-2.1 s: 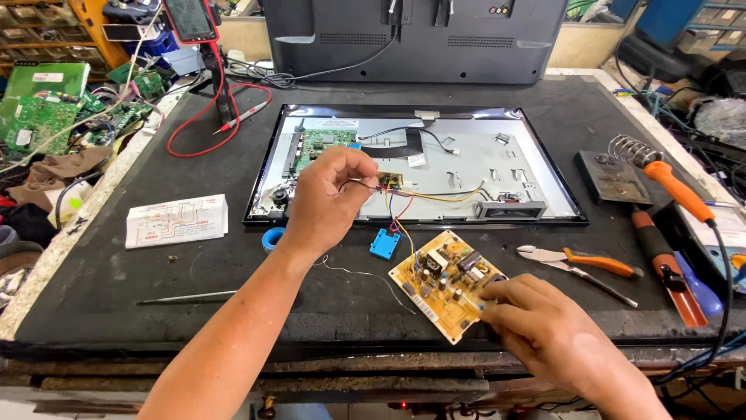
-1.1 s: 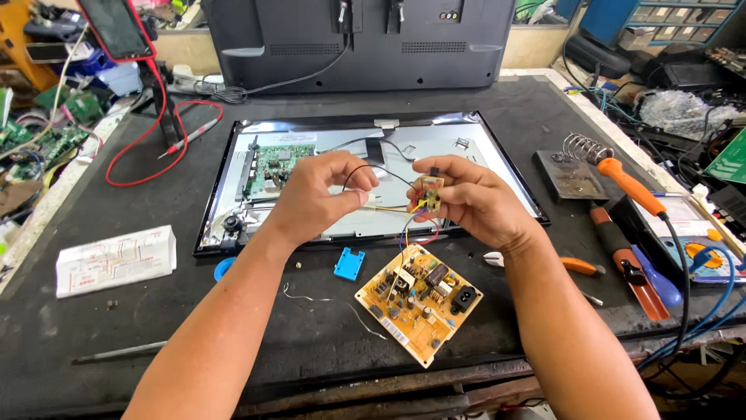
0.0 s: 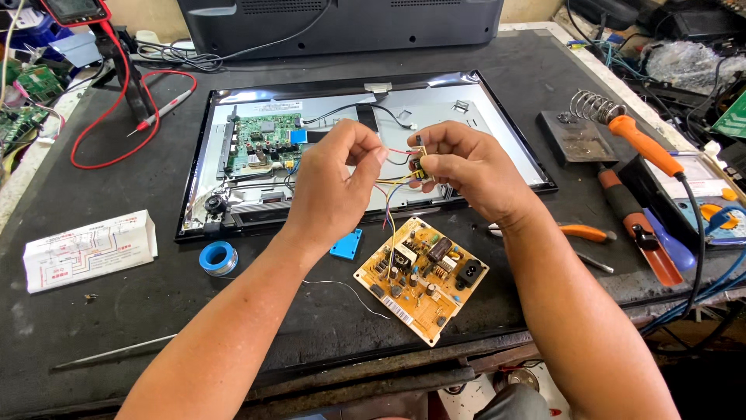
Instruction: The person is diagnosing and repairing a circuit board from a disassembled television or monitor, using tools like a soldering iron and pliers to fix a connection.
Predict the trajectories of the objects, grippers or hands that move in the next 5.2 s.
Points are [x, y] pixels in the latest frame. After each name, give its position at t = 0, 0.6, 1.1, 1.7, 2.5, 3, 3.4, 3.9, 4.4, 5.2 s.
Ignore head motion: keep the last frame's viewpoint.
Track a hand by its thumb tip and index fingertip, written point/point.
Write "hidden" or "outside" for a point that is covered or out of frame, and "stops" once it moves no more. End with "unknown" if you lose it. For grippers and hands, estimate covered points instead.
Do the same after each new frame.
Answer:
large yellow and green power supply board: [421, 279] [421, 279] [421, 279] [421, 279] [421, 279] [418, 279] [403, 275] [457, 118] [448, 114] [443, 114]
small circuit module with colored wires: [420, 166] [444, 166] [429, 176] [397, 177] [363, 166] [368, 150] [399, 62] outside [437, 9] [437, 13]
left hand: [383, 151]/[382, 154] [394, 165]/[401, 159] [409, 173]/[409, 165] [378, 142]/[377, 139] [332, 106]/[327, 109] [305, 73]/[304, 81] outside outside outside outside
right hand: [423, 159]/[411, 141] [444, 155]/[422, 137] [430, 160]/[413, 158] [434, 171]/[424, 164] [485, 275]/[437, 239] [477, 301]/[431, 254] [468, 300]/[436, 244] [477, 142]/[477, 109] [468, 135]/[461, 109] [462, 139]/[457, 107]

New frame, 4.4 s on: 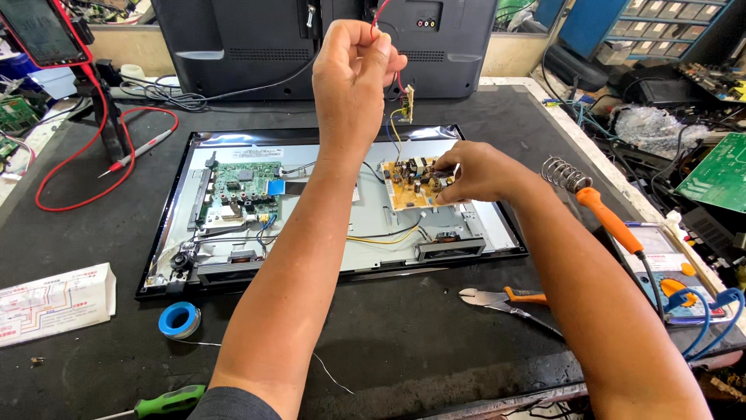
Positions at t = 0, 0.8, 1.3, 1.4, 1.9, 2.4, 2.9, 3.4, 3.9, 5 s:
small circuit module with colored wires: [408, 104] [408, 107] hidden hidden hidden hidden [442, 156] hidden hidden [385, 169]
left hand: [382, 40]/[381, 47] [386, 46]/[386, 50] [447, 123]/[444, 129] [449, 132]/[447, 135] [450, 133]/[457, 133] [471, 151]/[481, 140] [442, 174]/[455, 155] [403, 143]/[404, 138] [403, 152]/[401, 147] [383, 169]/[385, 164]
right hand: [441, 203]/[436, 175] [436, 204]/[433, 171] [490, 151]/[486, 130] [496, 153]/[485, 132] [500, 155]/[509, 139] [463, 165]/[462, 161] [455, 162]/[462, 154] [463, 163]/[467, 154] [459, 177]/[449, 173] [460, 166]/[457, 144]

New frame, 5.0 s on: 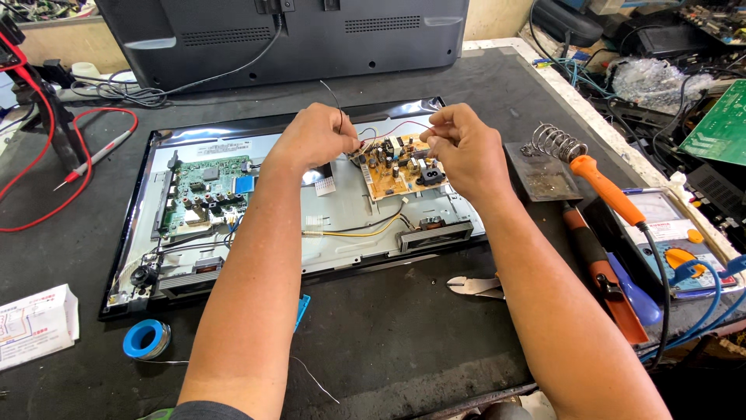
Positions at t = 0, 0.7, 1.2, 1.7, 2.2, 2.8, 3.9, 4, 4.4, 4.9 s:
large yellow and green power supply board: [402, 167] [402, 167] [403, 166] [407, 164] [410, 147] [404, 287] [414, 341] [415, 341] [415, 338] [429, 373]
small circuit module with colored wires: [356, 153] [354, 165] [352, 173] [352, 171] [356, 152] [295, 307] [309, 373] [306, 376] [331, 398] outside
left hand: [353, 153]/[355, 148] [390, 127]/[393, 130] [370, 135]/[374, 139] [371, 132]/[378, 138] [370, 107]/[374, 117] [318, 257]/[332, 260] outside outside [386, 378]/[386, 384] [431, 322]/[423, 327]
right hand: [436, 142]/[431, 118] [442, 133]/[441, 123] [446, 154]/[444, 157] [441, 157]/[438, 156] [439, 148]/[437, 140] [438, 261]/[446, 246] [454, 336]/[468, 311] [454, 336]/[468, 311] [453, 334]/[467, 311] [462, 341]/[498, 297]

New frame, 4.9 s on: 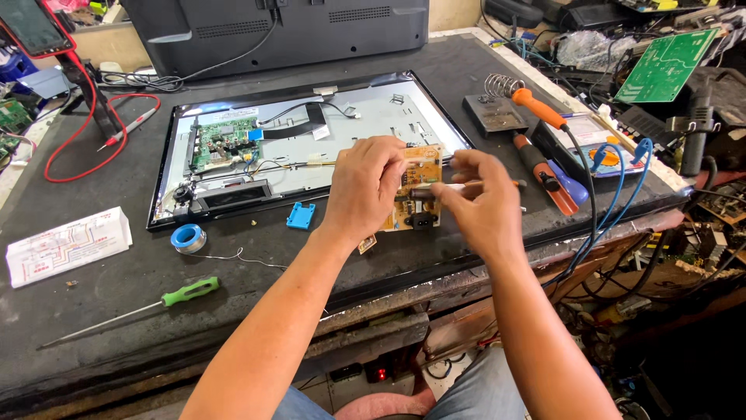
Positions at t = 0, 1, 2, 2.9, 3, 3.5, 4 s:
small circuit module with colored wires: [366, 244] [364, 246] [340, 239] [346, 238] [346, 240] [345, 241] [340, 235]
left hand: [403, 157]/[399, 166] [399, 161]/[394, 172] [368, 199]/[371, 206] [347, 168]/[352, 171] [344, 166]/[349, 168] [347, 170]/[351, 172] [342, 183]/[345, 185]
right hand: [430, 187]/[453, 158] [465, 145]/[464, 167] [417, 199]/[423, 172] [427, 197]/[435, 176] [430, 197]/[438, 178] [429, 199]/[441, 180] [432, 212]/[448, 192]

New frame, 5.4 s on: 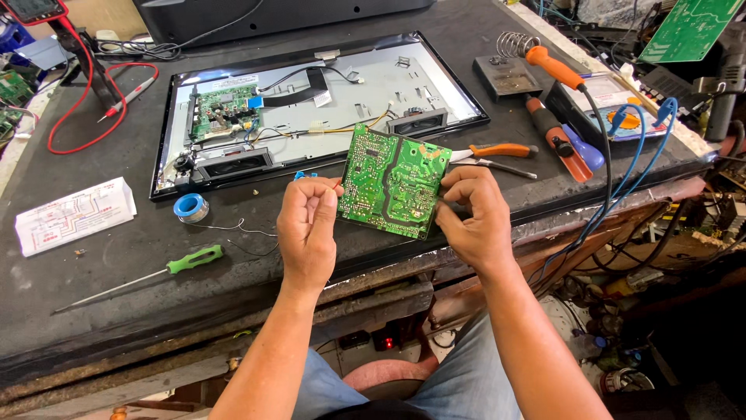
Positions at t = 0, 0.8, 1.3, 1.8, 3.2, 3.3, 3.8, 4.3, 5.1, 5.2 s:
large yellow and green power supply board: [393, 182] [395, 184] [394, 180] [392, 180] [395, 153] [394, 153] [394, 157] [394, 161] [376, 179] [376, 181]
left hand: [328, 191]/[333, 199] [331, 194]/[334, 200] [330, 191]/[333, 197] [329, 193]/[332, 199] [310, 144]/[317, 145] [311, 143]/[319, 145] [316, 142]/[325, 146] [319, 143]/[326, 146] [294, 165]/[299, 169] [295, 167]/[298, 171]
right hand: [438, 197]/[449, 197] [438, 197]/[456, 193] [437, 195]/[453, 190] [435, 197]/[450, 193] [438, 160]/[438, 161] [437, 160]/[437, 161] [437, 163]/[436, 163] [436, 167]/[435, 165] [428, 198]/[419, 193] [428, 199]/[418, 198]

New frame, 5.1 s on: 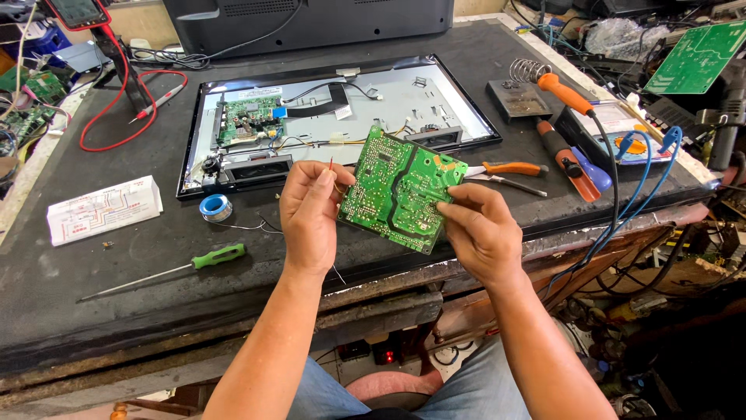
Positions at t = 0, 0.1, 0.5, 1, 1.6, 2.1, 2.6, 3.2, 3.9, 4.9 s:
left hand: [325, 172]/[330, 177] [326, 174]/[329, 178] [325, 174]/[328, 177] [326, 174]/[329, 179] [328, 179]/[330, 183] [330, 179]/[332, 183] [335, 179]/[340, 187] [340, 179]/[343, 186] [345, 183]/[345, 187] [346, 186]/[347, 191]
right hand: [448, 209]/[440, 204] [447, 210]/[439, 208] [446, 210]/[440, 208] [447, 209]/[441, 205] [447, 209]/[440, 208] [450, 209]/[440, 208] [449, 207]/[438, 207] [443, 215]/[442, 193] [438, 218]/[448, 203] [441, 219]/[474, 175]

